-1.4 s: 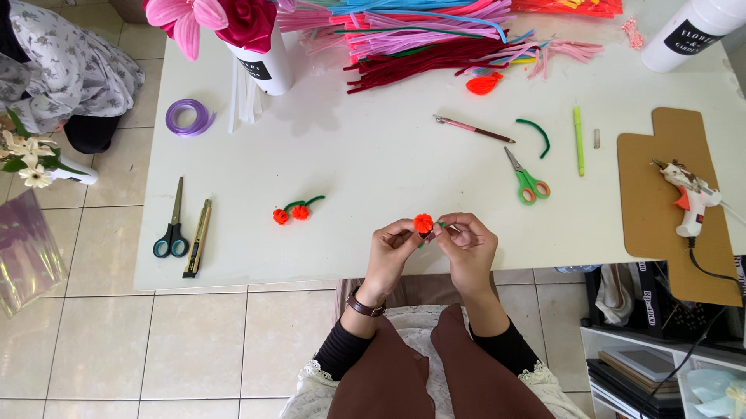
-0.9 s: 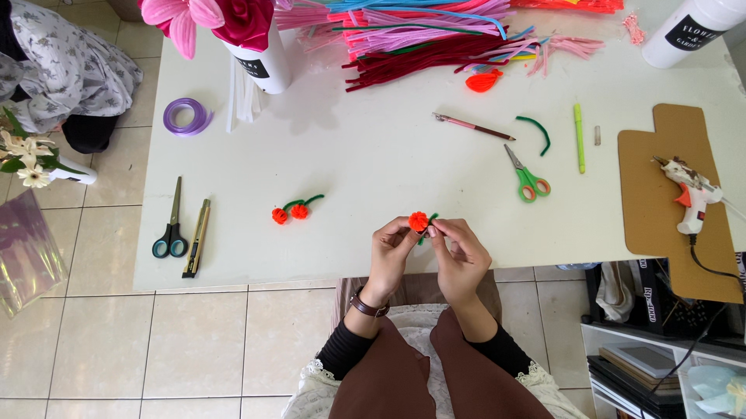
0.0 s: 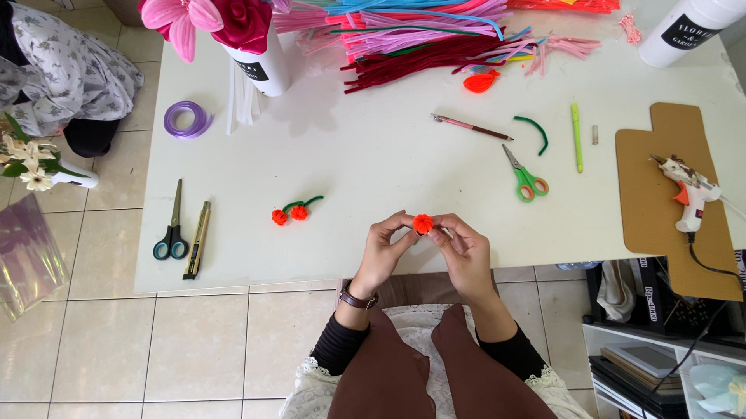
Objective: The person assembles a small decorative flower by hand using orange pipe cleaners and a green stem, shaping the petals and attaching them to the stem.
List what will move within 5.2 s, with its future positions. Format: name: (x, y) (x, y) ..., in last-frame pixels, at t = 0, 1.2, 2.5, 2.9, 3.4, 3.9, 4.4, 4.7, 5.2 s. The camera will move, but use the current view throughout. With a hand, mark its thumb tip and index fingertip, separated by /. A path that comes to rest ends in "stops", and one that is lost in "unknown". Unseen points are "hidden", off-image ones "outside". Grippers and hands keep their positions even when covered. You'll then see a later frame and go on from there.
orange pipe-cleaner flower with green stem: (422, 225) (421, 218) (420, 217) (421, 215) (425, 219) (418, 216) (414, 217) stops
left hand: (425, 230)/(427, 229) (418, 228)/(418, 214) (416, 225)/(417, 219) (418, 222)/(419, 218) (422, 228)/(423, 226) (415, 223)/(418, 222) stops
right hand: (431, 230)/(427, 223) (426, 224)/(419, 222) (425, 221)/(426, 212) (426, 215)/(430, 211) (431, 225)/(426, 219) (428, 222)/(423, 220) (423, 223)/(420, 223) (426, 227)/(420, 222) (423, 221)/(427, 220)

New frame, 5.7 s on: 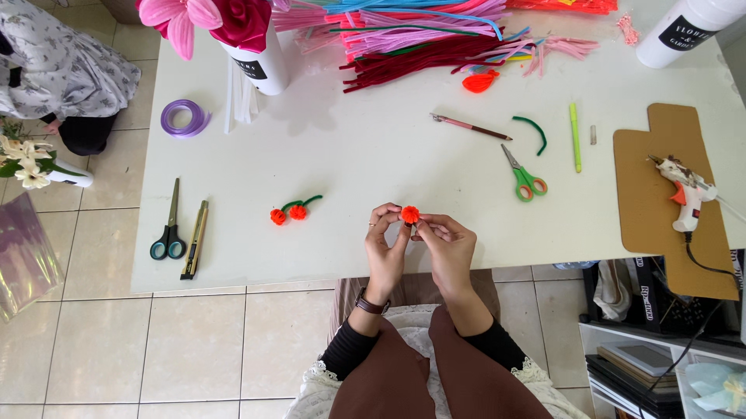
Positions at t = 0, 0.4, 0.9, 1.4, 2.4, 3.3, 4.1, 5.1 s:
orange pipe-cleaner flower with green stem: (409, 216) (412, 218) (419, 226) (410, 218) (414, 220) (417, 231) stops
left hand: (408, 223)/(408, 218) (410, 225)/(408, 224) (419, 236)/(418, 231) (409, 223)/(412, 225) (415, 226)/(417, 222) (420, 242)/(417, 226) (419, 239)/(421, 235) (417, 244)/(417, 240)
right hand: (416, 222)/(420, 217) (418, 228)/(416, 221) (428, 233)/(445, 219) (417, 235)/(416, 229) (424, 226)/(422, 227) (430, 235)/(428, 237) (430, 237)/(429, 240) (424, 249)/(425, 248)

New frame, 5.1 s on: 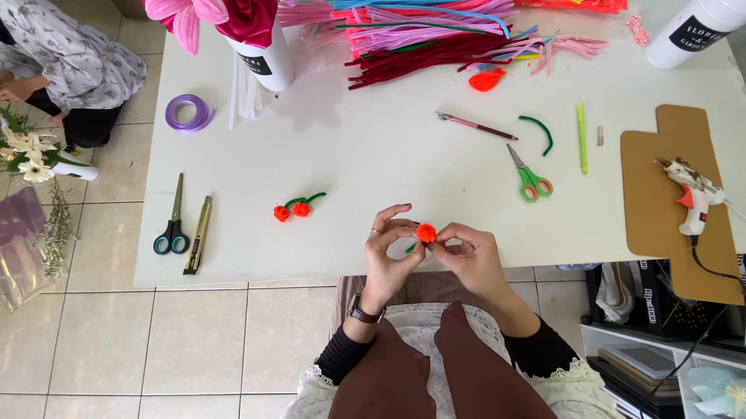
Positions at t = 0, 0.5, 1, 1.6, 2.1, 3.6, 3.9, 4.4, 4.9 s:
orange pipe-cleaner flower with green stem: (425, 234) (423, 228) (434, 241) (427, 235) (420, 230) (406, 216) (413, 219) (415, 219) (421, 221)
left hand: (421, 242)/(422, 238) (422, 234)/(423, 231) (430, 248)/(429, 243) (423, 244)/(425, 240) (420, 237)/(422, 233) (403, 225)/(413, 228) (409, 228)/(416, 229) (415, 225)/(423, 223) (420, 228)/(420, 223)
right hand: (428, 248)/(429, 246) (432, 235)/(431, 238) (440, 245)/(448, 248) (440, 235)/(436, 243) (435, 241)/(433, 236) (458, 219)/(454, 219) (425, 226)/(422, 220) (430, 219)/(424, 222) (443, 223)/(436, 215)

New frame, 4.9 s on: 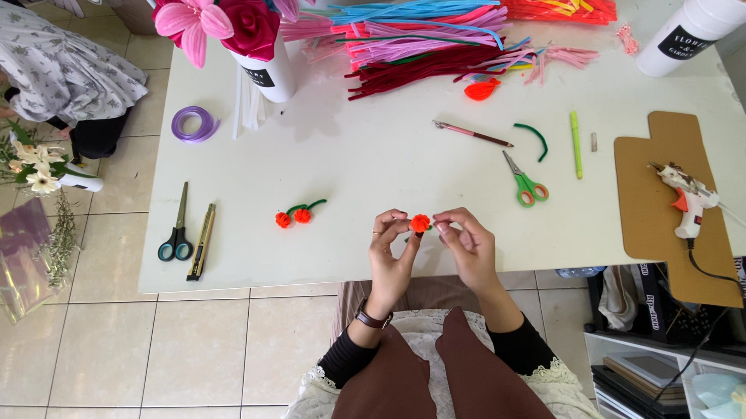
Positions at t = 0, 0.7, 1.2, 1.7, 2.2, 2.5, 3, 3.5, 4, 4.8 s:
orange pipe-cleaner flower with green stem: (420, 225) (422, 254) (425, 260) (429, 257) (426, 256) (426, 257) (428, 261) (429, 262) (426, 260) (413, 250)
left hand: (418, 232)/(418, 227) (416, 252)/(412, 249) (418, 258)/(416, 255) (421, 256)/(422, 252) (421, 255)/(419, 251) (418, 256)/(418, 253) (421, 258)/(420, 256) (420, 261)/(419, 257) (419, 258)/(417, 255) (409, 245)/(408, 247)
right hand: (440, 227)/(434, 219) (429, 273)/(430, 240) (431, 268)/(431, 255) (423, 277)/(422, 244) (428, 262)/(424, 250) (423, 271)/(422, 238) (422, 273)/(424, 251) (424, 269)/(428, 253) (415, 278)/(423, 236) (420, 266)/(444, 233)

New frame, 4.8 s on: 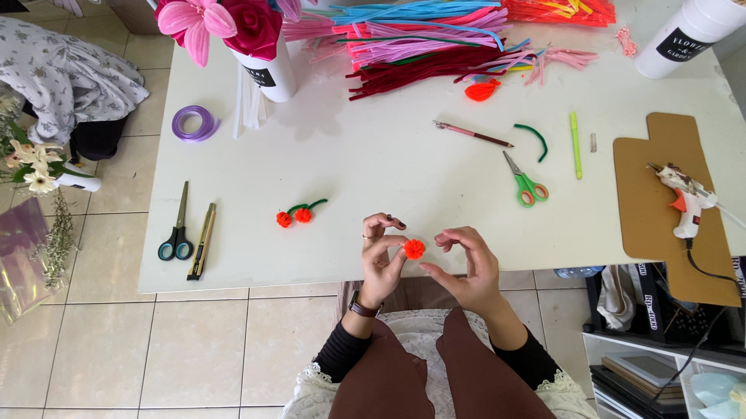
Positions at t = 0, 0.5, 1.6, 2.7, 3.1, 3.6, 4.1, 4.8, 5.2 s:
orange pipe-cleaner flower with green stem: (414, 249) (419, 235) (411, 225) (422, 236) (426, 241) (425, 232) (429, 233) (420, 254) (428, 250)
left hand: (410, 244)/(409, 246) (415, 238)/(427, 240) (403, 232)/(406, 224) (423, 245)/(420, 238) (427, 248)/(422, 242) (418, 241)/(417, 239) (422, 242)/(426, 242) (423, 248)/(421, 253) (422, 261)/(421, 235)
right hand: (421, 265)/(445, 232) (418, 245)/(417, 244) (424, 237)/(419, 237) (433, 241)/(429, 245) (437, 242)/(433, 245) (426, 246)/(428, 245) (437, 239)/(432, 239) (437, 258)/(435, 243) (439, 247)/(438, 248)

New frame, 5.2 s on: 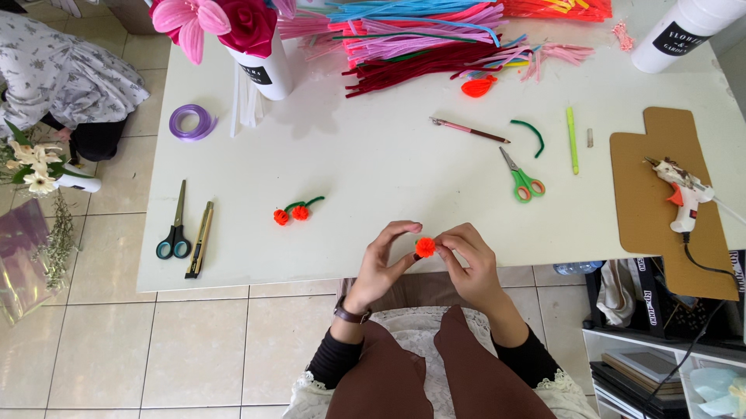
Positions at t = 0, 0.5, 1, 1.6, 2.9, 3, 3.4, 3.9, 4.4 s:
left hand: (419, 257)/(418, 232) (421, 265)/(421, 249) (428, 273)/(422, 240) (420, 264)/(421, 252) (427, 257)/(427, 242) (425, 257)/(427, 243) (422, 256)/(426, 245) (426, 259)/(426, 248) (435, 259)/(419, 232)

